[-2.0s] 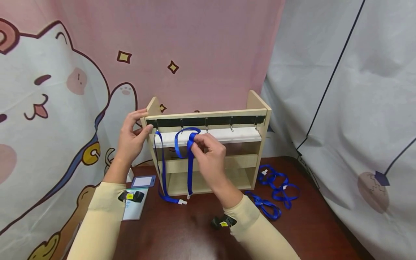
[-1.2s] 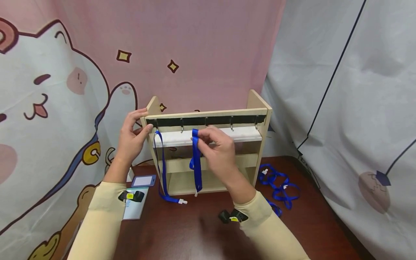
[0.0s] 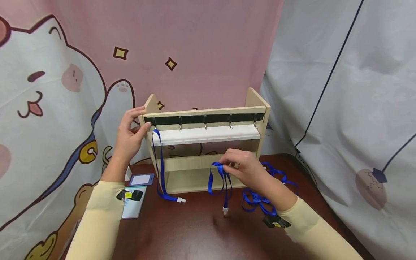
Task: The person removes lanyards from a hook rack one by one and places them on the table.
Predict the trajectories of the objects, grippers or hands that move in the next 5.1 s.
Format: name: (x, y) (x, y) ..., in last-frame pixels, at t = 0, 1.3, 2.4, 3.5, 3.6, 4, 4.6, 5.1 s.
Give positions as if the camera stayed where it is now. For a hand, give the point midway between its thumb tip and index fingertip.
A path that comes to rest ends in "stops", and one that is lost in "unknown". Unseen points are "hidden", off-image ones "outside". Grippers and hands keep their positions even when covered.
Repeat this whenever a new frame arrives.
blue lanyard with white clip: (222, 177) (218, 194) (227, 197) (231, 198) stops
right hand: (226, 166) (223, 189) (233, 191) (239, 190) (240, 189) (238, 188) (201, 179) (167, 171)

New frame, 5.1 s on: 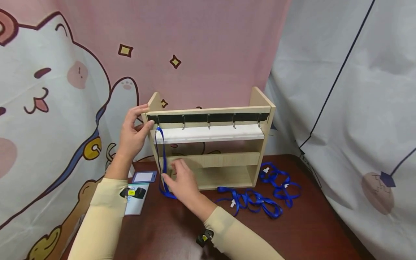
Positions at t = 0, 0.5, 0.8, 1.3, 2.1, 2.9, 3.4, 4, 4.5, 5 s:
blue lanyard with white clip: (164, 166) (162, 163) (161, 164) (161, 161) (165, 155) (165, 159) (172, 176) (191, 175) (192, 179) (187, 194)
right hand: (170, 170) (164, 167) (161, 168) (165, 168) (167, 163) (164, 163) (174, 172) (195, 169) (196, 174) (190, 188)

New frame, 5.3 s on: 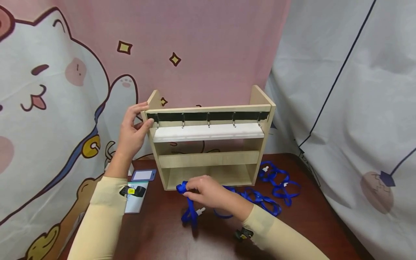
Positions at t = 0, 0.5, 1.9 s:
blue lanyard with white clip: (190, 205) (195, 211) (195, 212)
right hand: (193, 196) (201, 200) (199, 204)

